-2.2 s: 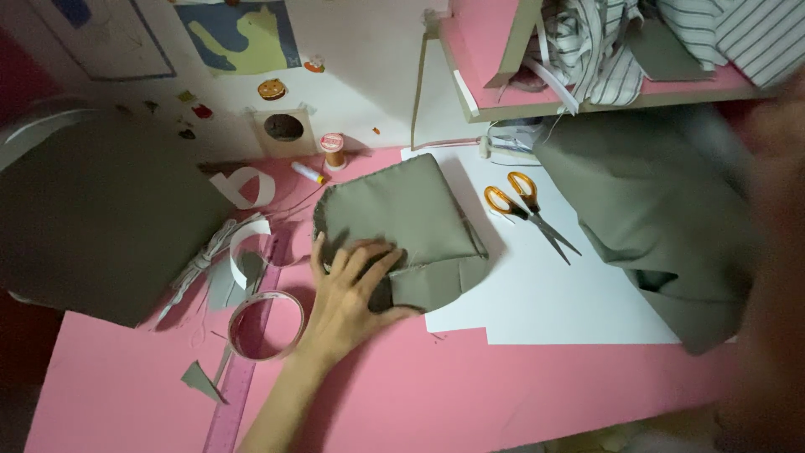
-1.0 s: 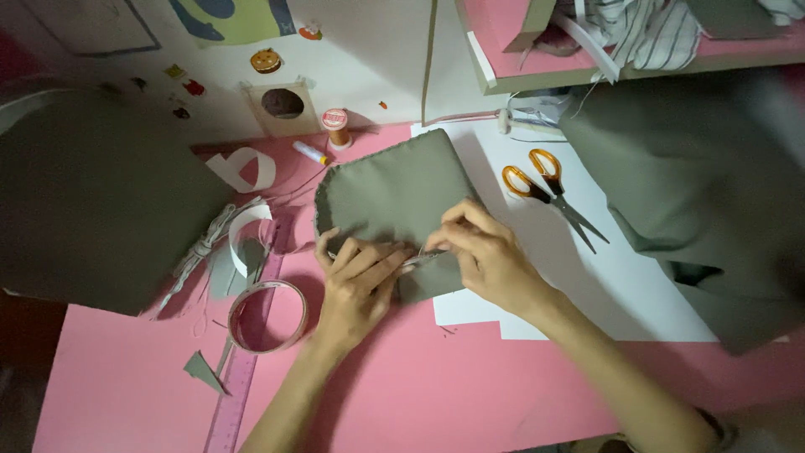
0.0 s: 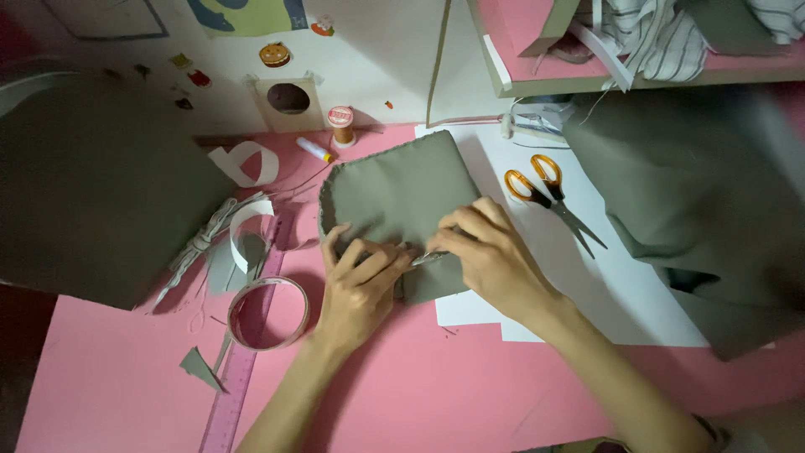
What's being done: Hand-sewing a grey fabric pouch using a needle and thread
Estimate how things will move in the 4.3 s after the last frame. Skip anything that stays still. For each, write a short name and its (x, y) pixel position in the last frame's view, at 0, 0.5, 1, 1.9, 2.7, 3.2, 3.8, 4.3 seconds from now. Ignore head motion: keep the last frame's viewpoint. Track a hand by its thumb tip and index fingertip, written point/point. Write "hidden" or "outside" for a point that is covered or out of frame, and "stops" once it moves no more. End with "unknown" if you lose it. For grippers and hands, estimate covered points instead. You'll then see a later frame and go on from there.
right hand: (454, 233)/(438, 246) (453, 233)/(433, 246) (434, 226)/(421, 247) (428, 225)/(422, 247) (434, 230)/(424, 255) (434, 231)/(433, 253) (439, 240)/(434, 226) (442, 255)/(423, 253)

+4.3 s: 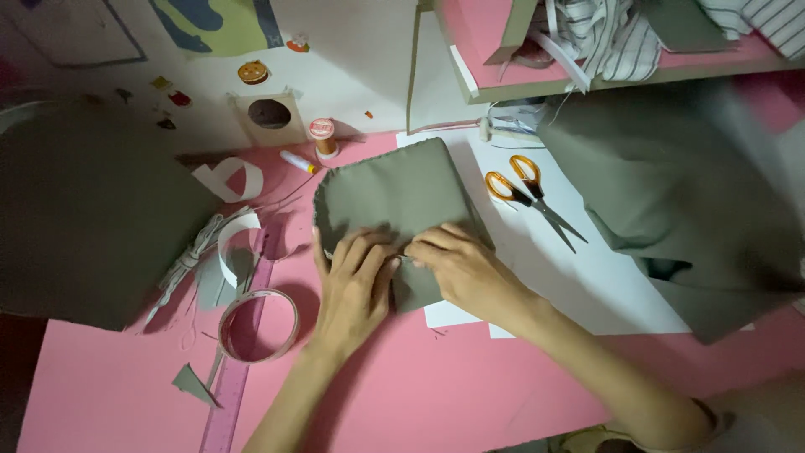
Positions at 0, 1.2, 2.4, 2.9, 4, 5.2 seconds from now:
right hand: (426, 258)/(407, 257) (416, 254)/(415, 251) (420, 253)/(421, 255) (417, 253)/(416, 255) (422, 258)/(424, 259) (419, 252)/(409, 258)

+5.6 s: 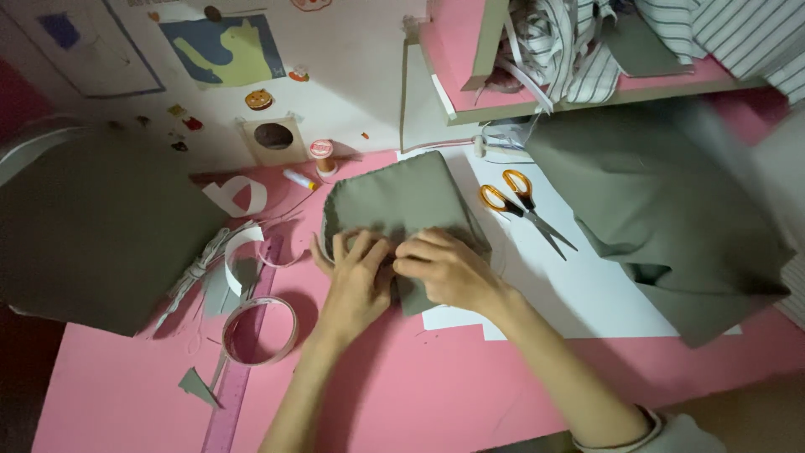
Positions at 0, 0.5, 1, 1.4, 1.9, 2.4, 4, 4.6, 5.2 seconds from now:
sewing needle with thread: (394, 263) (395, 260) (393, 260) (391, 256) (502, 307) (514, 312) hidden (544, 434) (410, 258)
left hand: (390, 272)/(391, 261) (401, 266)/(395, 266) (398, 263)/(398, 258) (394, 265)/(399, 261) (401, 260)/(403, 255) (396, 261)/(405, 252) (406, 257)/(402, 255) (412, 276)/(405, 251) (401, 253)/(397, 254)
right hand: (421, 254)/(396, 269) (416, 247)/(399, 270) (403, 252)/(398, 264) (406, 254)/(393, 265) (519, 292)/(524, 306) (547, 319)/(524, 312) unknown

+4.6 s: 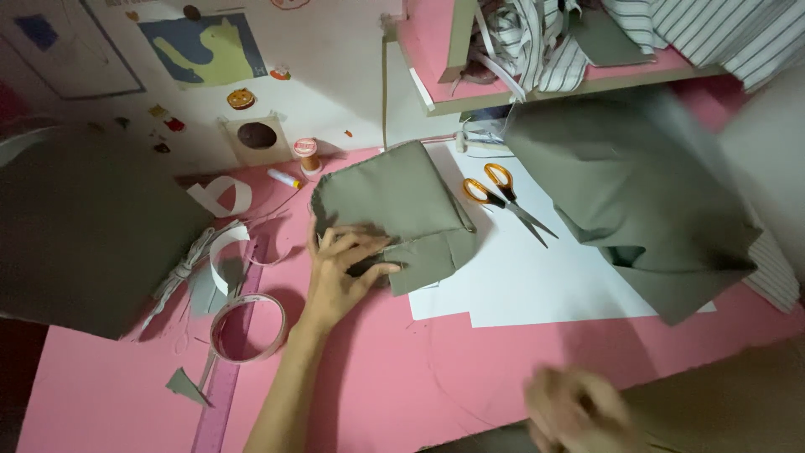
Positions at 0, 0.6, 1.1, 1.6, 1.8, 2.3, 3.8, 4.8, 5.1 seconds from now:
grey fabric pouch: (392, 218) (390, 209) (390, 212) (390, 211) (390, 212) (391, 213) (363, 195) (407, 241) (406, 243)
sewing needle with thread: (528, 409) (395, 250) (396, 250) (396, 251) (396, 250) (395, 251) (380, 260) (396, 288) (397, 288)
left hand: (397, 267)/(390, 242) (386, 245)/(383, 246) (388, 244)/(387, 245) (389, 245)/(385, 245) (390, 247)/(386, 247) (393, 251)/(389, 245) (371, 277)/(381, 286) (357, 313)/(378, 306) (357, 320)/(379, 306)
right hand: (525, 386)/(544, 399) (402, 259)/(399, 251) (406, 260)/(401, 255) (405, 258)/(400, 256) (404, 254)/(401, 254) (404, 256)/(402, 254) (412, 254)/(406, 243) (413, 284)/(403, 293) (413, 286)/(403, 292)

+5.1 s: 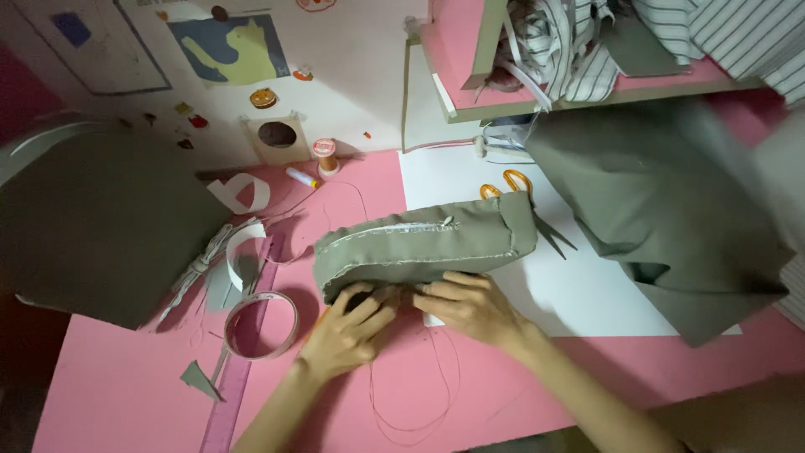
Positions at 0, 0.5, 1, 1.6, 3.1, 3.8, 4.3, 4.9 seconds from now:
grey fabric pouch: (421, 249) (414, 259) (408, 268) (401, 230) (397, 246) (403, 249) stops
sewing needle with thread: (410, 294) (405, 302) (407, 308) (396, 289) (390, 245) (600, 112) (587, 131) (573, 154)
left hand: (369, 323)/(391, 311) (372, 331)/(363, 340) (366, 322)/(371, 336) (373, 305)/(372, 317) (385, 286)/(389, 286) (387, 288)/(390, 288) (392, 287)/(396, 284) (407, 326)/(376, 283)
right hand: (426, 293)/(416, 299) (439, 294)/(413, 306) (438, 301)/(408, 310) (400, 294)/(398, 291) (398, 256)/(383, 247) (633, 80)/(654, 43) unknown

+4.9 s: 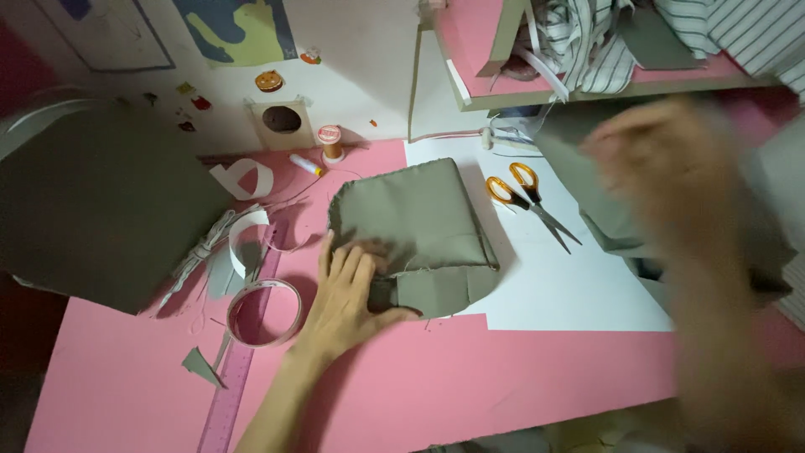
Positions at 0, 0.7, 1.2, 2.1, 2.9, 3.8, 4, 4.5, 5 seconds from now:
sewing needle with thread: (586, 147) (403, 270) (404, 256) (431, 245) (434, 244) (449, 240) (449, 239) (471, 232) (447, 231)
left hand: (411, 318)/(382, 273) (413, 305)/(387, 267) (421, 298)/(397, 272) (399, 285)/(374, 239) (238, 269)/(372, 227) (320, 247)/(319, 291) (312, 243)/(304, 299) (326, 253)/(316, 306) (425, 283)/(400, 269)
right hand: (596, 160)/(594, 148) (430, 261)/(420, 276) (429, 246)/(415, 257) (444, 240)/(437, 239) (449, 239)/(442, 238) (462, 235)/(454, 236) (462, 235)/(454, 237) (484, 227)/(479, 230) (765, 212)/(782, 204)

